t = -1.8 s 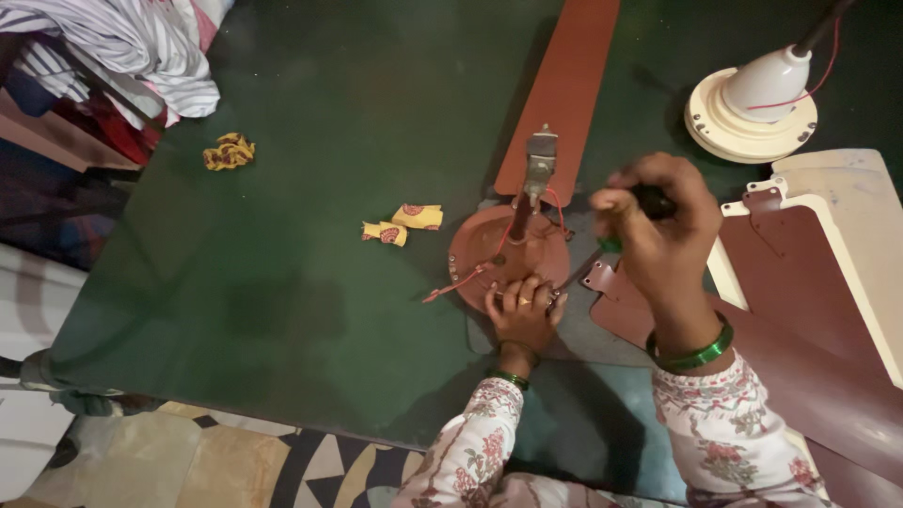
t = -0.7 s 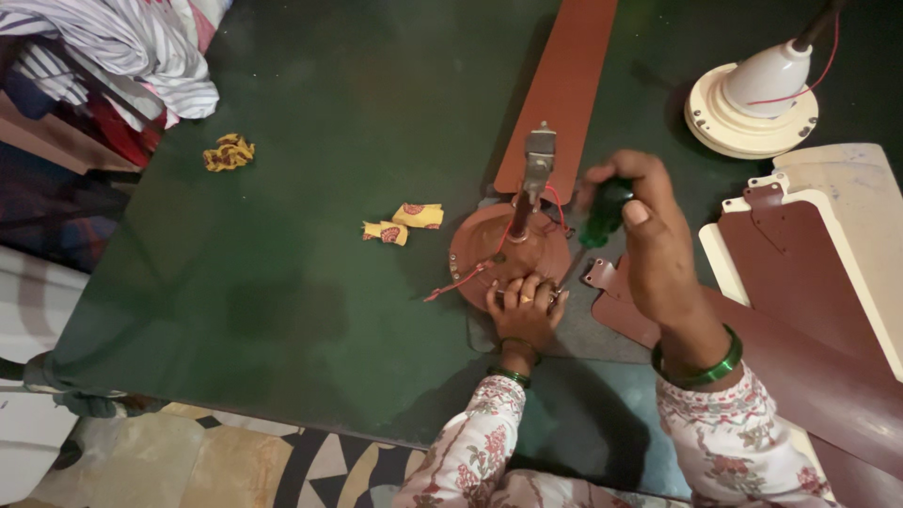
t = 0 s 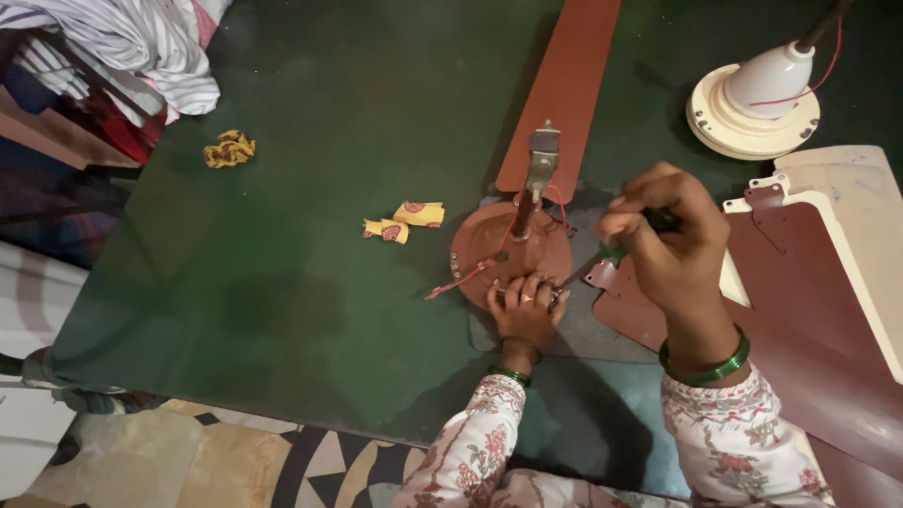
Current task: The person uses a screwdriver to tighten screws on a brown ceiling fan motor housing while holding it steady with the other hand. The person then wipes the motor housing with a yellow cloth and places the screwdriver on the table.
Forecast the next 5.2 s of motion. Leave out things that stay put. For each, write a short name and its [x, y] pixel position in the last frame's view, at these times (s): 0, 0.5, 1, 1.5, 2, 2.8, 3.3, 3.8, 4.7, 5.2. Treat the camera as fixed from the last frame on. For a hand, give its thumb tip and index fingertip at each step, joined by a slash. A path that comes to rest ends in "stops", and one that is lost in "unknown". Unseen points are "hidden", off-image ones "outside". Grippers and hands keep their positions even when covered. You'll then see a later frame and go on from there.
green-handled screwdriver: [612, 250] [584, 239] [600, 228] [626, 259] [613, 249] [616, 241] [621, 257] [778, 252] [738, 248] [608, 225]
brown ceiling fan motor with blade: [511, 253] [511, 253] [510, 254] [511, 256] [512, 255] [513, 254] [513, 253] [510, 252] [510, 258] [504, 275]
left hand: [564, 292]/[549, 282] [563, 294]/[549, 282] [564, 290]/[548, 284] [563, 291]/[549, 283] [563, 294]/[550, 288] [562, 295]/[549, 291] [567, 295]/[549, 279] [549, 266]/[488, 242] [513, 193]/[506, 217] [494, 246]/[490, 258]
right hand: [610, 201]/[627, 198] [583, 239]/[601, 195] [604, 195]/[622, 160] [670, 254]/[658, 236] [619, 217]/[637, 197] [682, 225]/[663, 196] [673, 261]/[687, 217] outside/[858, 211] [709, 240]/[742, 209] [591, 138]/[591, 148]

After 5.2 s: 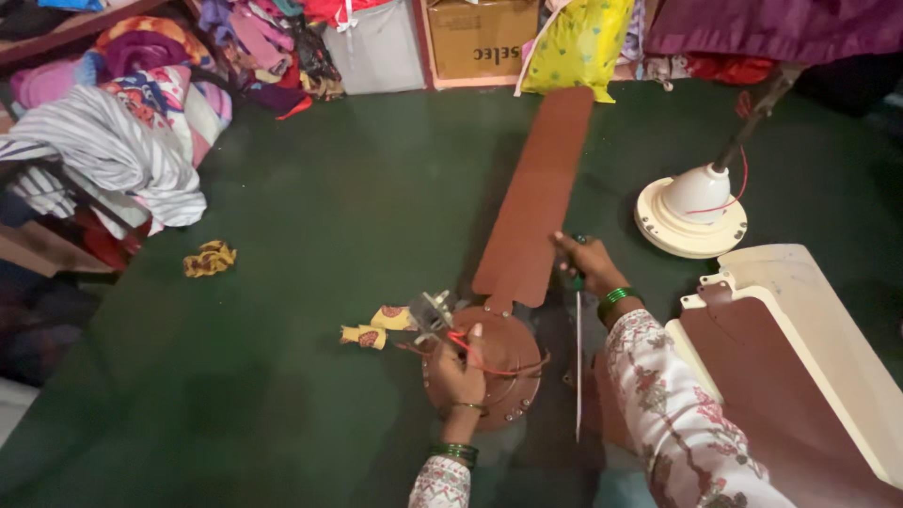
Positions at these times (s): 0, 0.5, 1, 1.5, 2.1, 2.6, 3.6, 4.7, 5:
green-handled screwdriver: [578, 310] [654, 365] [707, 423] [792, 430] [765, 388] [700, 395] [668, 376] [624, 361] [632, 359]
brown ceiling fan motor with blade: [487, 360] [485, 380] [512, 379] [510, 379] [510, 376] [503, 369] [502, 349] stops
left hand: [477, 330]/[473, 343] [442, 354]/[451, 360] [513, 350]/[470, 334] [521, 346]/[488, 331] [496, 358]/[473, 326] [559, 410]/[547, 385] [548, 391]/[540, 377] stops
right hand: [556, 236]/[556, 244] [629, 292]/[641, 299] [682, 354]/[682, 358] [791, 352]/[796, 352] [876, 377]/[832, 398] [789, 377]/[800, 387] [744, 351]/[751, 356] [661, 327]/[692, 327] [670, 317]/[700, 315]

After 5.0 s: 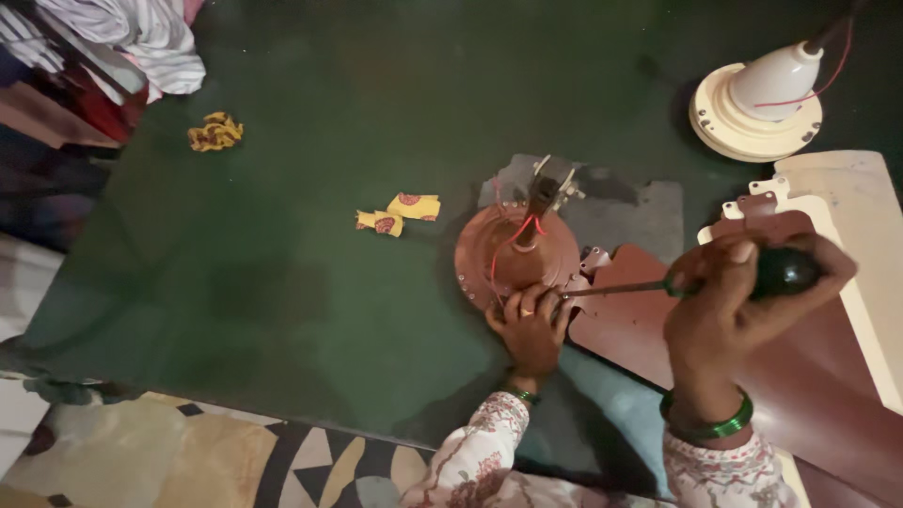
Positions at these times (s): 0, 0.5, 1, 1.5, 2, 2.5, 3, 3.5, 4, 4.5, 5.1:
green-handled screwdriver: [674, 285] [657, 265] [624, 242] [632, 240] [629, 243] [640, 248] [635, 227] [621, 234] [628, 242] [643, 232] [629, 228]
right hand: [735, 239]/[777, 238] [716, 226]/[739, 207] [679, 213]/[686, 196] [692, 184]/[695, 176] [668, 185]/[698, 181] [712, 204]/[704, 182] [712, 160]/[711, 165] [651, 162]/[669, 163] [684, 182]/[715, 186] [742, 180]/[710, 167] [685, 162]/[678, 152]

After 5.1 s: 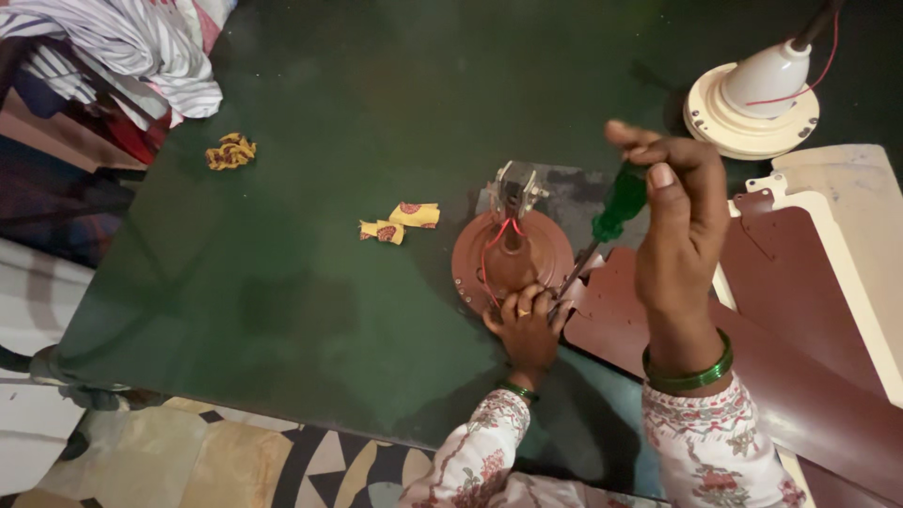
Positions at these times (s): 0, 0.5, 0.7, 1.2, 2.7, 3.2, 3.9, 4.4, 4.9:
green-handled screwdriver: [607, 229] [605, 227] [607, 226] [616, 230] [616, 242] [609, 243] [628, 258] [629, 265] [636, 262]
right hand: [654, 166]/[647, 157] [629, 178]/[652, 164] [647, 176]/[661, 164] [644, 191]/[663, 168] [645, 207]/[659, 186] [627, 213]/[654, 188] [672, 231]/[711, 200] [648, 242]/[710, 218] [672, 237]/[703, 226]

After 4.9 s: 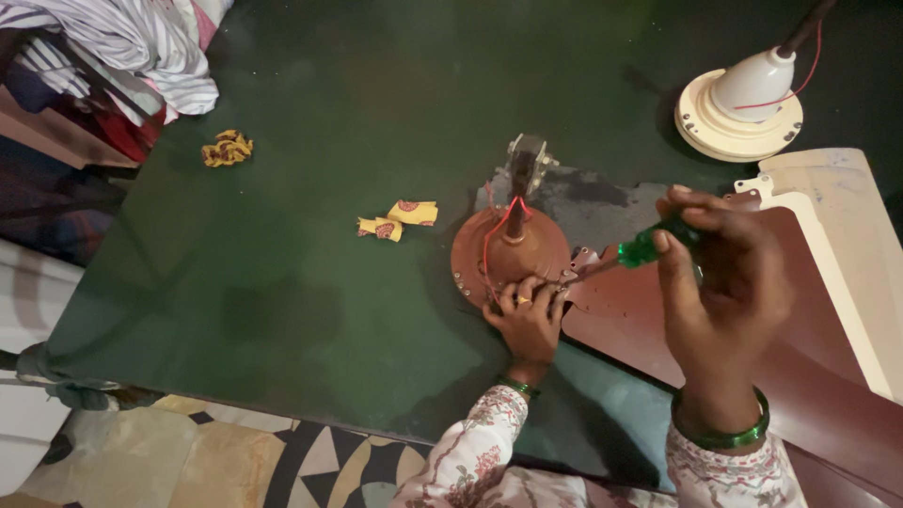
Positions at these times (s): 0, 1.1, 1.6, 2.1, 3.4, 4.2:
green-handled screwdriver: [631, 254] [738, 266] [749, 275] [721, 272] [709, 260] [682, 255]
brown ceiling fan motor with blade: [509, 260] [527, 253] [527, 253] [517, 262] stops
small metal screw: [556, 286] hidden hidden [438, 265] stops
left hand: [563, 293]/[553, 285] [440, 256]/[441, 259] [436, 251]/[427, 238] [579, 294]/[564, 271] stops
right hand: [665, 230]/[695, 218] [812, 286]/[796, 278] [844, 275]/[804, 275] [873, 234]/[853, 246] [823, 220]/[826, 236] [796, 212]/[766, 236]

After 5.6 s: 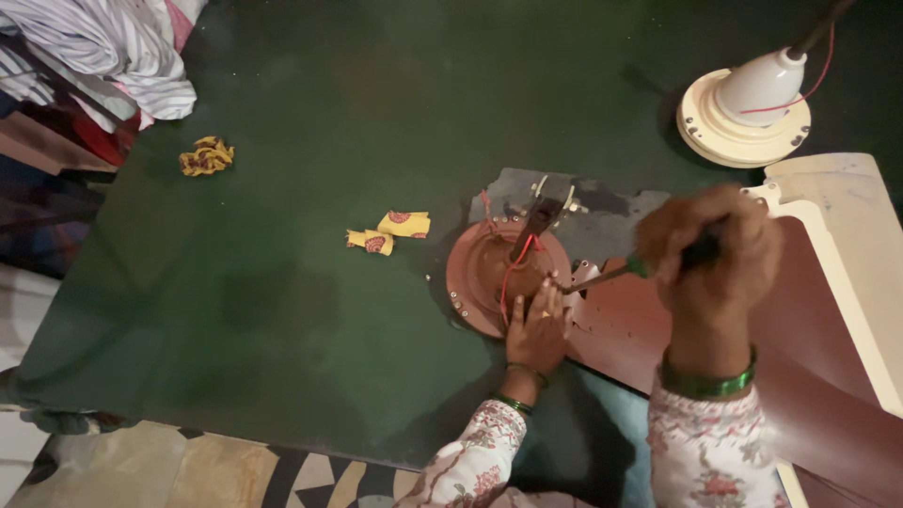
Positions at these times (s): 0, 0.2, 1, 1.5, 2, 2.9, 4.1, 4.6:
green-handled screwdriver: [639, 264] [629, 259] [684, 256] [690, 227] [679, 228] [668, 235] [684, 222] [656, 236]
right hand: [748, 228]/[688, 237] [713, 216]/[706, 203] [798, 181]/[786, 210] [797, 139]/[787, 160] [786, 124]/[780, 157] [746, 164]/[747, 167] [796, 123]/[784, 146] [744, 158]/[753, 160]

